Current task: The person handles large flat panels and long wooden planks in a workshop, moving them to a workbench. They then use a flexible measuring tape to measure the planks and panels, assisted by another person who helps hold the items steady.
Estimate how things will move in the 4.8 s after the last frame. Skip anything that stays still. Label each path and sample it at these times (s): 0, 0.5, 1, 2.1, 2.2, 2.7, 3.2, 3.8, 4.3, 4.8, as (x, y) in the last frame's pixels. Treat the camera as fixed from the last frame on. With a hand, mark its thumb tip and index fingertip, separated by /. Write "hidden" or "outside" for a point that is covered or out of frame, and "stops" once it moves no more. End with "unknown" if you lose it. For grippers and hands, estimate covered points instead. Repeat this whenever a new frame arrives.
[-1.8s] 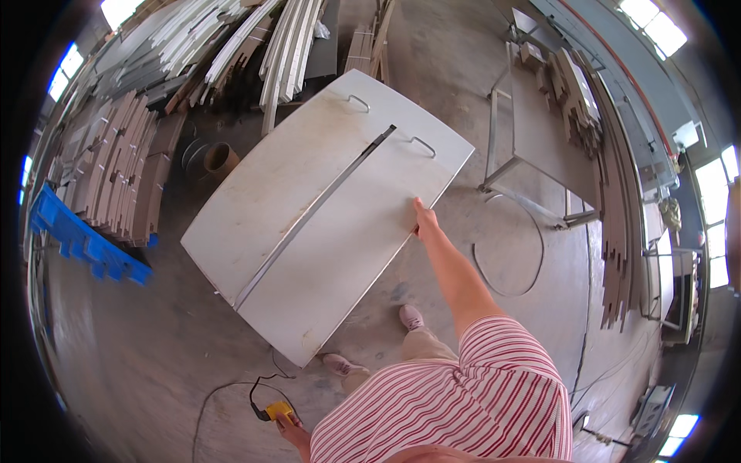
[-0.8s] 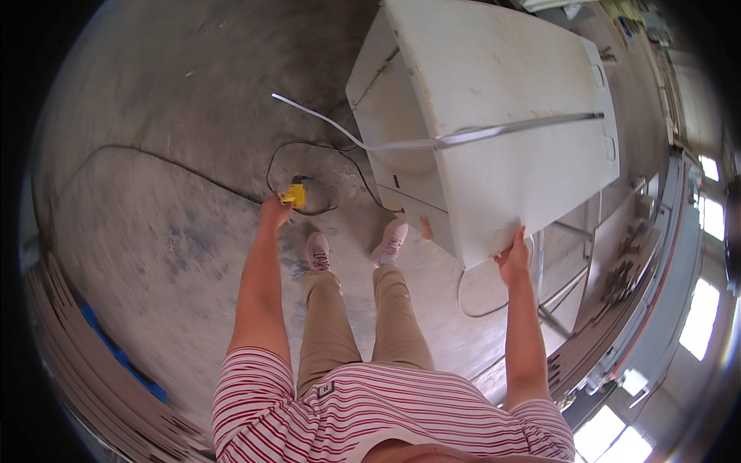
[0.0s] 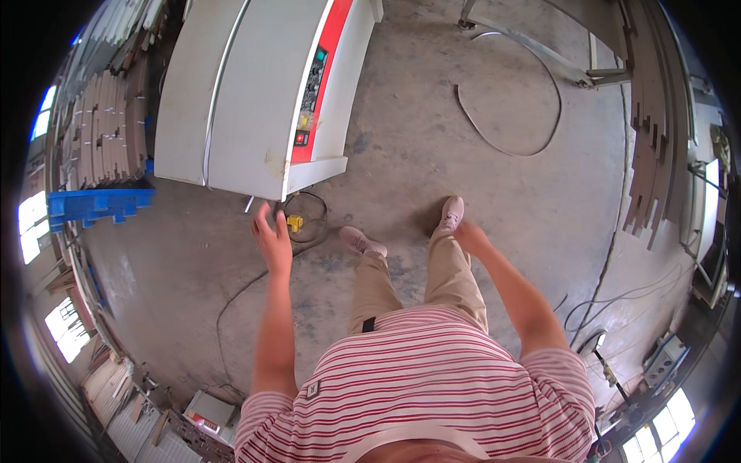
metal cart loaded with brown planks: (625, 69) (625, 69) (625, 69) (625, 69) hidden outside outside outside hidden hidden
left hand: (283, 215)/(266, 207) (271, 177)/(254, 168) (294, 164)/(274, 153) (334, 24)/(333, 25) (319, 19)/(318, 22) outside outside outside outside outside
right hand: (454, 232)/(458, 230) (496, 240)/(497, 241) (526, 181)/(528, 186) (530, 17)/(517, 18) (530, 22)/(517, 21) (546, 40)/(537, 45) (521, 34)/(522, 45) outside outside outside

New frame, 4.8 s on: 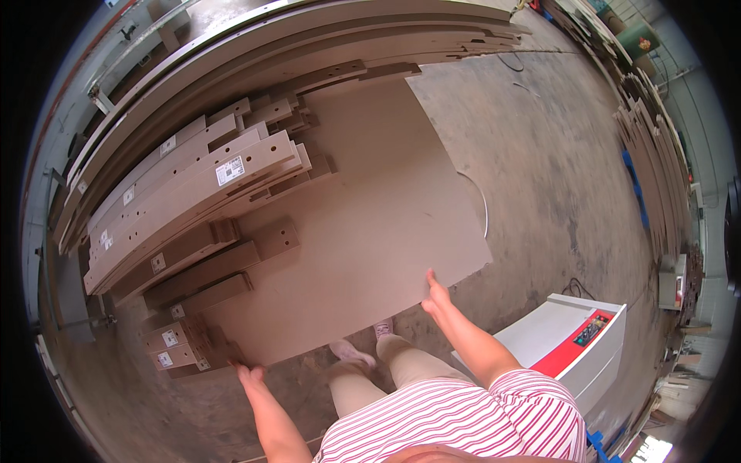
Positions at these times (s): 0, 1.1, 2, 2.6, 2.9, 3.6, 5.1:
metal cart loaded with brown planks: (278, 185) (258, 208) (236, 226) (237, 223) (237, 232) (225, 217) (167, 237)
left hand: (226, 357)/(239, 348) (255, 370)/(257, 360) (192, 391)/(201, 388) (201, 391)/(210, 391) (214, 394)/(215, 392) (230, 404)/(232, 404) outside
right hand: (429, 270)/(424, 273) (441, 251)/(435, 252) (458, 243)/(450, 248) (466, 235)/(457, 243) (465, 223)/(456, 231) (445, 166)/(443, 180) (176, 427)/(179, 419)

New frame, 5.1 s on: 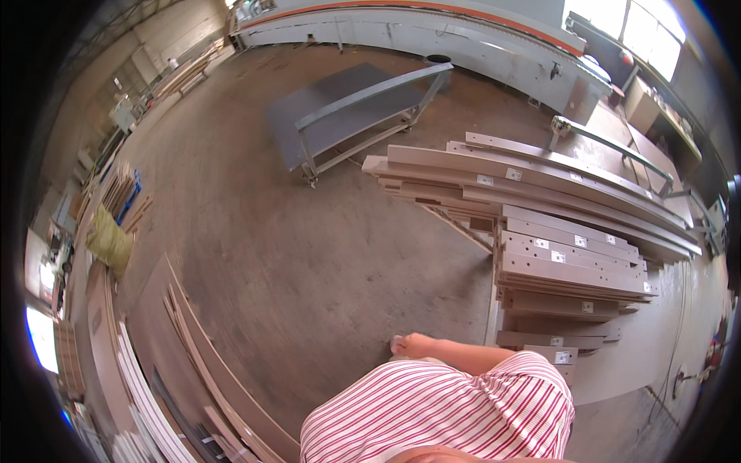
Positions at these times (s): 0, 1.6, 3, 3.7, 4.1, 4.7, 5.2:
metal cart loaded with brown planks: (567, 260) (567, 260) (568, 258) (604, 261) (600, 265) (592, 259) (590, 256)
left hand: (336, 409)/(334, 408) (288, 135)/(289, 129) (530, 91)/(531, 92) (640, 170)/(644, 176) (645, 184)/(644, 188) (645, 180)/(644, 184) (643, 172)/(640, 172)
right hand: (393, 350)/(399, 348) (355, 105)/(356, 111) (564, 156)/(560, 161) (543, 151)/(538, 155) (535, 151)/(528, 156) stops

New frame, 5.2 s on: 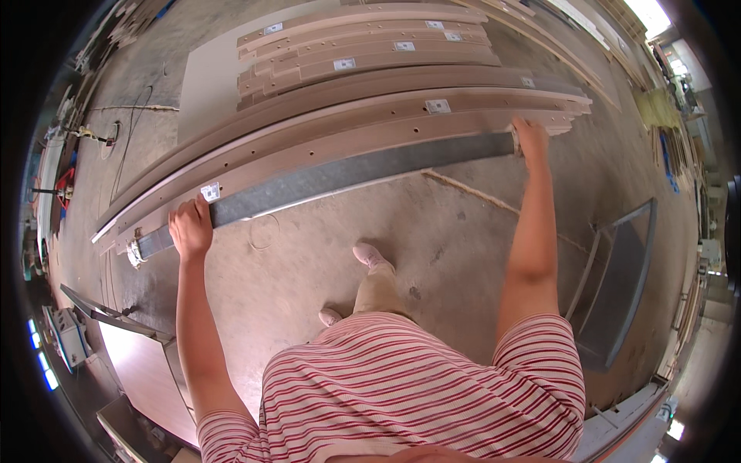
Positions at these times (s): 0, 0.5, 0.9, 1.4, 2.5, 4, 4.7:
metal cart loaded with brown planks: (336, 93) (319, 100) (291, 107) (272, 115) (303, 95) (283, 144) (302, 150)
left hand: (197, 196)/(198, 212) (154, 231)/(162, 227) (154, 248)/(160, 242) (144, 230)/(147, 228) (123, 122)/(125, 119) (103, 241)/(109, 247) (130, 296)/(138, 296)
right hand: (516, 117)/(516, 126) (540, 132)/(527, 124) (557, 159)/(547, 148) (550, 192)/(541, 177) (435, 258)/(433, 248) (458, 353)/(450, 348) (541, 316)/(531, 315)

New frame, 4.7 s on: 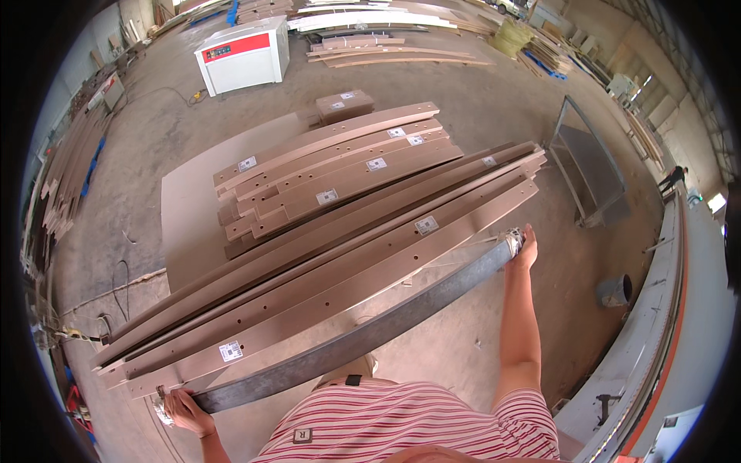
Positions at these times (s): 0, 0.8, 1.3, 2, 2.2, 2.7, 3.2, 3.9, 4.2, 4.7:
metal cart loaded with brown planks: (324, 220) (283, 263) (297, 271) (301, 254) (302, 249) (317, 263) (291, 288) (407, 336) (216, 266) (216, 266)
left hand: (178, 393)/(187, 399) (204, 413)/(210, 416) (215, 420)/(222, 423) (266, 394)/(263, 392) (276, 392)/(270, 390) (276, 410)/(271, 405) (222, 405)/(219, 404) (367, 378)/(354, 372) (481, 431)/(472, 432) (505, 379)/(482, 382)
right hand: (528, 225)/(523, 231) (519, 222)/(515, 228) (516, 219)/(513, 223) (471, 211)/(496, 205) (469, 207)/(493, 201) (477, 217)/(500, 206) (475, 228)/(503, 219) (487, 374)/(496, 344) (583, 417)/(588, 398) (607, 369)/(605, 359)

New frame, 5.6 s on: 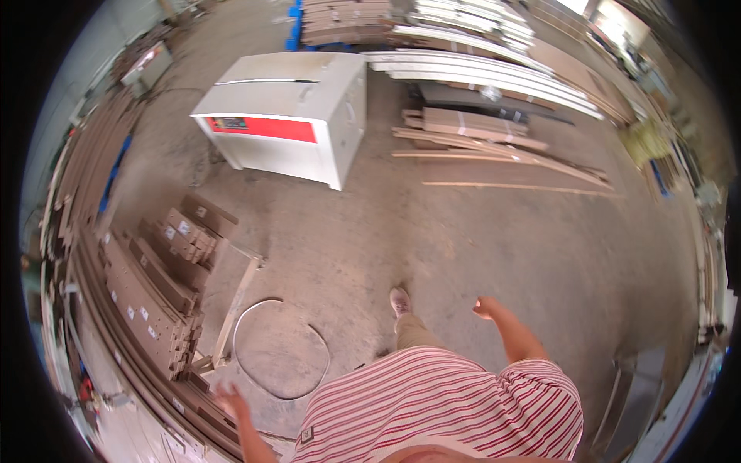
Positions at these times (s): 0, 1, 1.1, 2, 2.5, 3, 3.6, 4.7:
left hand: (226, 391)/(212, 387) (211, 243)/(211, 245) (208, 208)/(208, 210) (183, 187)/(185, 193) (163, 218)/(161, 225) (153, 210)/(150, 229) (115, 219)/(119, 221) (61, 260)/(64, 263)
right hand: (465, 306)/(469, 304) (329, 119)/(336, 126) (333, 117)/(341, 124) (231, 111)/(232, 104) (222, 129)/(228, 120) (149, 128)/(150, 128) (144, 155)/(146, 155) (80, 254)/(82, 255)

